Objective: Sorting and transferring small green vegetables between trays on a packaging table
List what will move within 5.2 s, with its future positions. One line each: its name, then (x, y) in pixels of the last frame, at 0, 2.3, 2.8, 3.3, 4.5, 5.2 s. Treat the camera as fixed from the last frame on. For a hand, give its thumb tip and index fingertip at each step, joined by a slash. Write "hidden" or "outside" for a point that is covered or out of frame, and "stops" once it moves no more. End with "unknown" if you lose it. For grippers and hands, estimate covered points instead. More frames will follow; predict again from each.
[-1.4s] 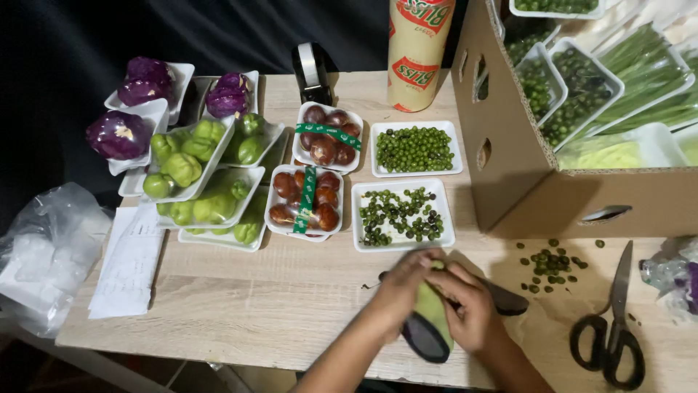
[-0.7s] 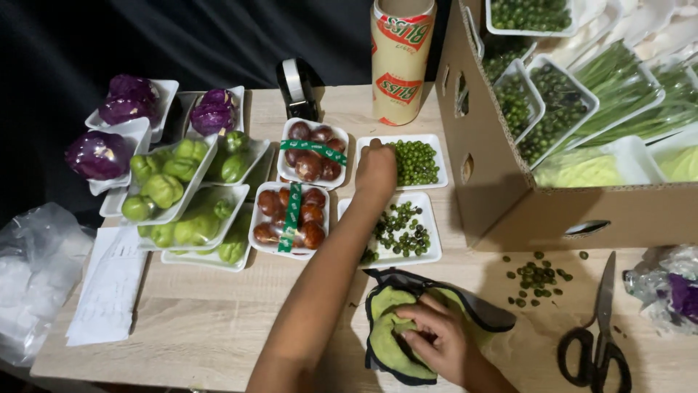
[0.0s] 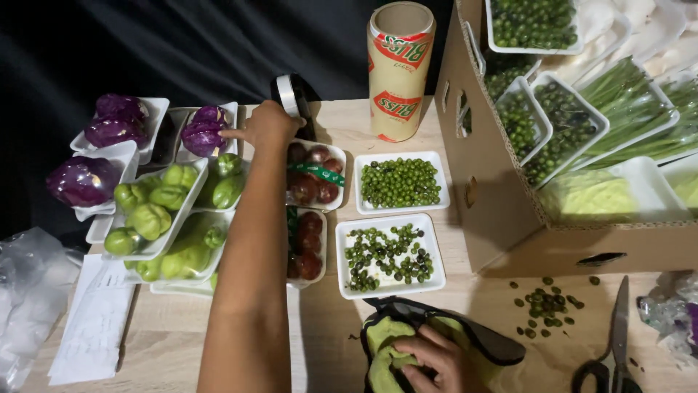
right hand: (407, 366)/(394, 349) (421, 284)/(411, 278) (423, 253)/(414, 248) (402, 301)/(390, 294) (372, 241)/(370, 236) (395, 234)/(389, 230)

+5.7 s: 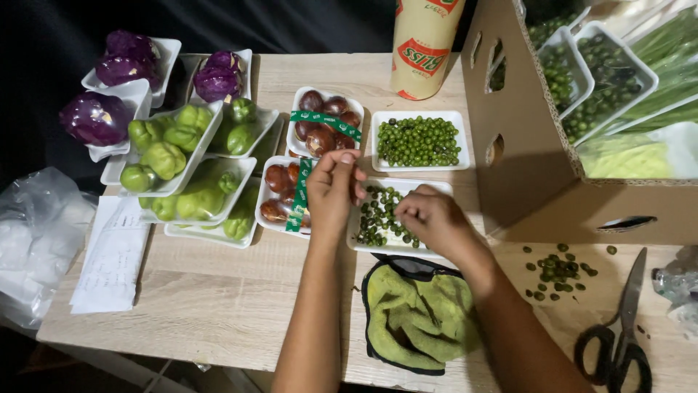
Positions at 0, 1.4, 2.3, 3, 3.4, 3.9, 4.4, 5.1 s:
small green berry: hidden (415, 186) (422, 183) (368, 169) (337, 161) (339, 163) stops
left hand: (346, 156)/(357, 154) (414, 194)/(413, 176) (412, 190)/(415, 177) (367, 170)/(368, 155) (312, 156)/(342, 137) (309, 154)/(345, 136) stops
right hand: (405, 222)/(401, 221) (418, 189)/(417, 178) (429, 182)/(428, 179) (441, 198)/(420, 197) (402, 224)/(376, 220) (404, 220)/(392, 220) (399, 226)/(393, 221) (406, 222)/(390, 221)

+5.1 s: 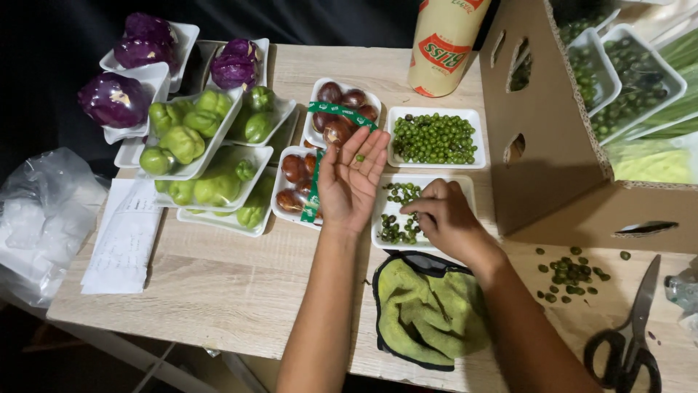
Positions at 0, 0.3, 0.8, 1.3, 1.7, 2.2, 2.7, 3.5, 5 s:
small green berry: (360, 158) (357, 159) (359, 159) (359, 159) (359, 159) (358, 160) (359, 158) (359, 160) (377, 165)
right hand: (419, 218)/(403, 216) (417, 225)/(405, 226) (416, 224)/(412, 222) (421, 223)/(407, 231) (425, 220)/(403, 212) (426, 215)/(408, 197) (426, 206)/(412, 197) (407, 201)/(402, 196) (445, 194)/(433, 189)

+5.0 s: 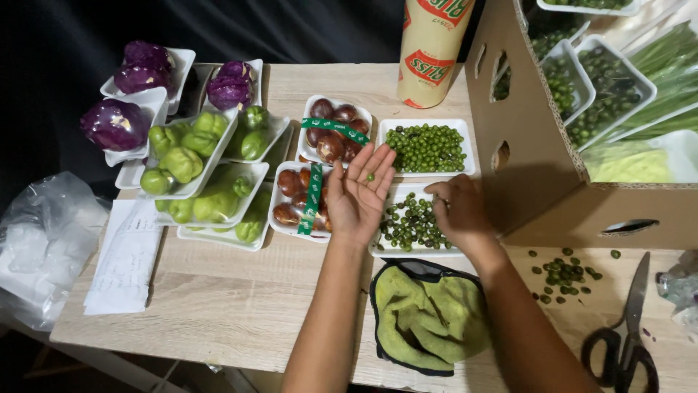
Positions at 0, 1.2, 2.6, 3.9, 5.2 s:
left hand: (335, 160)/(370, 144) (344, 164)/(375, 154) (352, 165)/(384, 157) stops
right hand: (439, 202)/(427, 197) (439, 209)/(426, 206) (444, 209)/(427, 210) (419, 229)/(413, 227) (412, 224)/(412, 216)

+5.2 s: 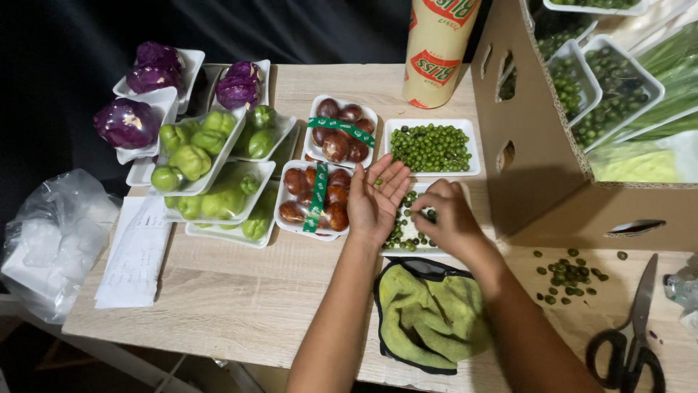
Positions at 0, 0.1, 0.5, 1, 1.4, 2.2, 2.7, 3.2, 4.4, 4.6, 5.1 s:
small green berry: (378, 182) (380, 183) hidden hidden hidden (403, 208) hidden hidden hidden hidden hidden
small green berry: hidden hidden (432, 199) (428, 201) (433, 197) (409, 194) hidden hidden hidden hidden hidden
left hand: (358, 164)/(390, 156) (363, 164)/(395, 157) (412, 192)/(430, 188) (422, 206)/(430, 191) (425, 205)/(428, 189) (401, 193)/(415, 183) (392, 191)/(401, 181) (389, 179)/(400, 187) (379, 179)/(394, 183) (394, 187)/(403, 188) (426, 213)/(423, 211)
right hand: (416, 223)/(416, 215) (425, 211)/(426, 204) (435, 203)/(434, 193) (435, 205)/(436, 197) (434, 204)/(444, 195) (414, 258)/(407, 234) (412, 259)/(406, 255) (424, 233)/(416, 231) (422, 230)/(418, 216) (424, 223)/(421, 209) (429, 217)/(427, 208)

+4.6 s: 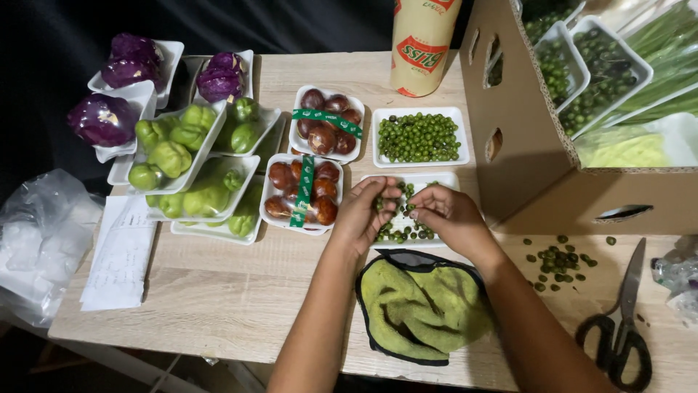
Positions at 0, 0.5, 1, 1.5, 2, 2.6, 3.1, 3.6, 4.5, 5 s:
left hand: (382, 180)/(393, 180) (416, 206)/(413, 204) (410, 204)/(413, 194) (413, 203)/(415, 204) (414, 204)/(416, 204) (416, 206)/(422, 205) (397, 193)/(404, 195) (383, 185)/(384, 190) (368, 173)/(389, 171) (370, 171)/(389, 170)
right hand: (414, 216)/(411, 202) (419, 210)/(417, 201) (431, 198)/(427, 189) (423, 200)/(421, 193) (421, 206)/(421, 197) (426, 203)/(425, 198) (437, 196)/(436, 189) (443, 202)/(436, 191) (401, 247)/(400, 236) (409, 230)/(407, 223)

